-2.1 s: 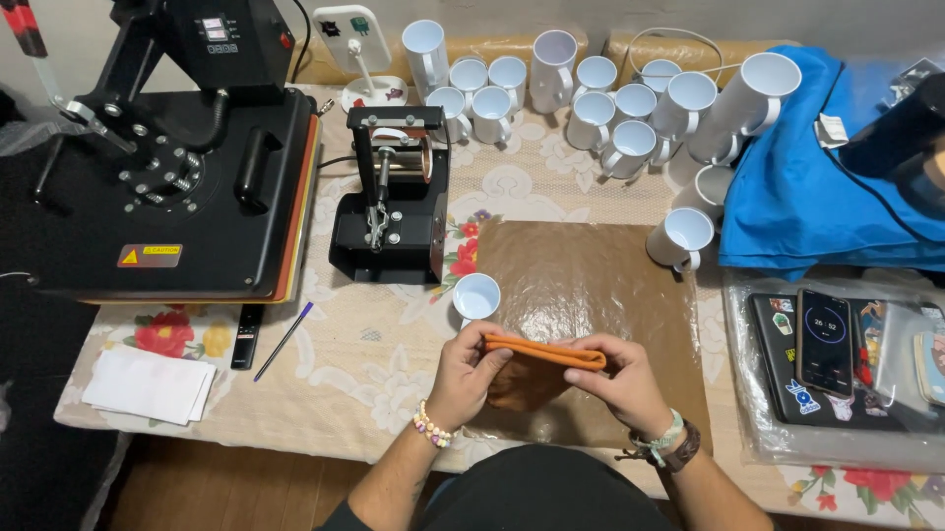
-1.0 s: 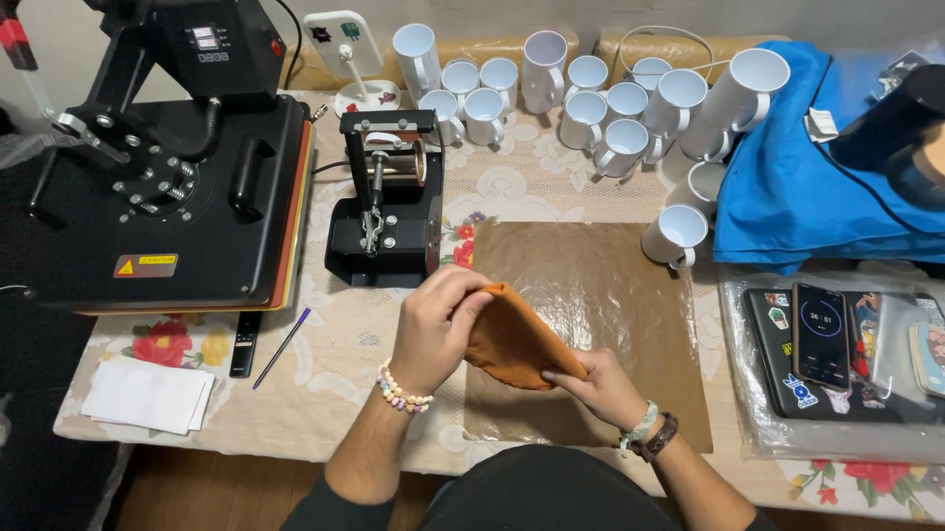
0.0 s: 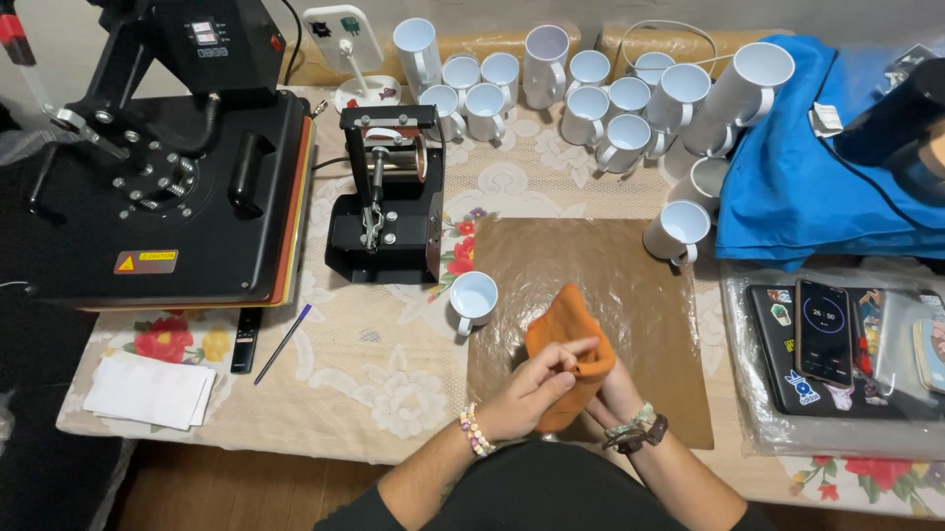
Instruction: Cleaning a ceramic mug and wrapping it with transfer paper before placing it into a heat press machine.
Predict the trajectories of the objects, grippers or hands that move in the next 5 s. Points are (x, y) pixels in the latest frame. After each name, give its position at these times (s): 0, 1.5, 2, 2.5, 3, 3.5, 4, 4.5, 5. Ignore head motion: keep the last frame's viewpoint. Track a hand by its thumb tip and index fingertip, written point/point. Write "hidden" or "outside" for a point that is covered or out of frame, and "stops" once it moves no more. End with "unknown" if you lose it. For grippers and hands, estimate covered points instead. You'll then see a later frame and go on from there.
orange cloth: (569, 351) (635, 390) (641, 374) (581, 348) (587, 324) (579, 345) (538, 316) (518, 251) (449, 199)
left hand: (570, 373)/(569, 381) (627, 426)/(625, 413) (649, 419)/(654, 376) (451, 327)/(437, 321) (458, 315)/(446, 306) (580, 351)/(561, 301) (525, 311)/(523, 269) (355, 145)/(330, 128) (437, 197)/(432, 203)
right hand: (582, 332)/(565, 316) (671, 381)/(695, 343) (668, 349)/(616, 353) (572, 308)/(531, 316) (611, 325)/(574, 331) (624, 340)/(592, 349) (597, 327)/(567, 329) (506, 241)/(485, 241) (484, 197)/(468, 197)

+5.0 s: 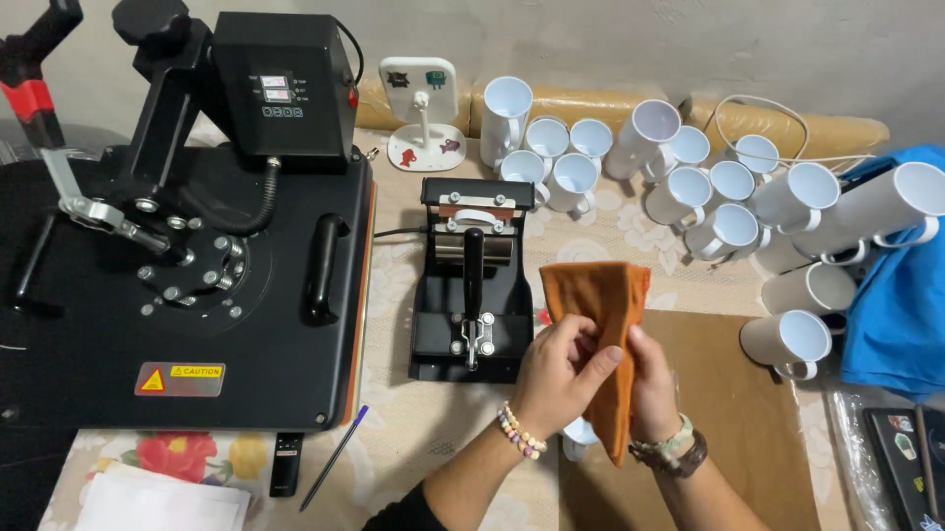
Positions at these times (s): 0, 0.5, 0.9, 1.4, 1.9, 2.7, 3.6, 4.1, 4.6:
orange cloth: (602, 332) (613, 342) (627, 358) (637, 382) (652, 337) (635, 346) (620, 323) (519, 236) (515, 238)
black mug press lever handle: (472, 265) (472, 265) (472, 265) (472, 265) (472, 265) (467, 250) (466, 445) (469, 424) (470, 424)
left hand: (619, 352)/(592, 343) (594, 331)/(592, 352) (567, 324)/(583, 344) (670, 394)/(676, 367) (529, 286)/(528, 273) (489, 219)/(491, 242) (505, 521)/(474, 524) (501, 461)/(488, 467) (499, 465)/(490, 478)
right hand: (636, 325)/(604, 315) (619, 352)/(603, 339) (671, 347)/(709, 315) (655, 356)/(662, 332) (656, 324)/(657, 318) (643, 287)/(630, 307) (600, 295)/(600, 293) (482, 211)/(496, 198) (472, 227)/(480, 227)

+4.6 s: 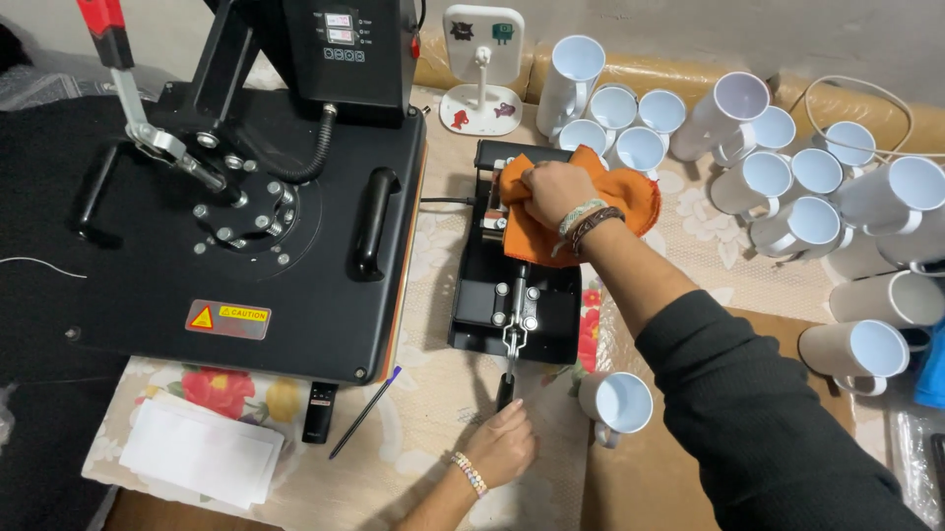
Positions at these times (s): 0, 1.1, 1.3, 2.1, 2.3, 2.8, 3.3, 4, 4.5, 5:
orange cloth: (573, 209) (720, 436) (703, 468) (700, 381) (701, 380) (723, 457) (753, 435) (734, 448) stops
white ceramic mug: hidden (730, 368) (767, 390) (795, 327) (799, 324) (808, 330) stops
left hand: (532, 439)/(520, 450) (549, 446)/(534, 450) (555, 450)/(540, 455) (570, 486)/(553, 492) (579, 490)/(562, 496) (585, 493)/(567, 501) (593, 499)/(575, 503) (712, 525)/outside outside (637, 524)/outside
right hand: (529, 194)/(537, 195) (761, 406)/(773, 417) (762, 437)/(773, 444) (771, 361)/(778, 367) (776, 358)/(783, 362) (771, 415)/(785, 404) (697, 438)/(716, 407) outside outside outside

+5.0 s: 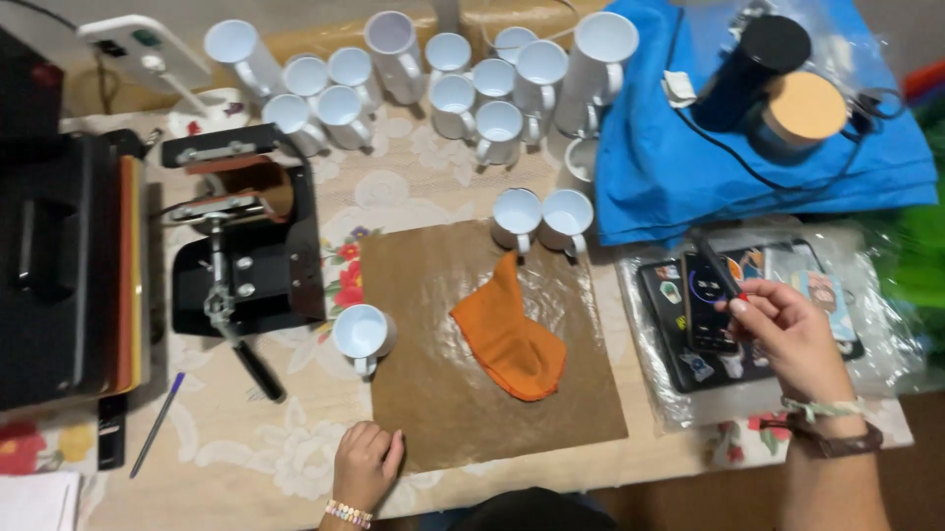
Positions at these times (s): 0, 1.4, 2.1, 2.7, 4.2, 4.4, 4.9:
black and red tweezers: (716, 268) (317, 184) (286, 189) (299, 182) (342, 154) (348, 151) (468, 151)
brown teflon strip: (254, 183) (254, 183) (254, 183) (253, 185) (255, 178) (247, 174) (349, 175)
left hand: (399, 431)/(387, 451) (360, 409)/(354, 391) stops
right hand: (735, 308)/(732, 289) (332, 187)/(329, 179) (295, 189)/(290, 189) (311, 181)/(308, 181) (346, 167)/(353, 161) (351, 167)/(359, 161) (482, 170)/(489, 173)

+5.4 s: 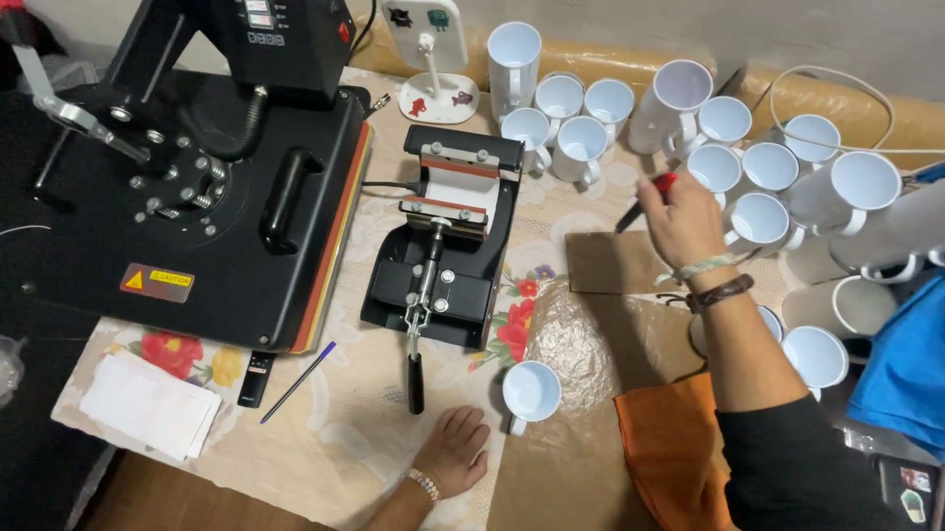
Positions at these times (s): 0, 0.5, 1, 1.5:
black and red tweezers: (645, 202) (508, 203) (521, 207) (626, 242)
white paper strip: (461, 190) (461, 190) (477, 198) (531, 222)
right hand: (642, 184)/(658, 206) (507, 209)/(502, 196) (522, 209)/(519, 202) (614, 224)/(634, 243)

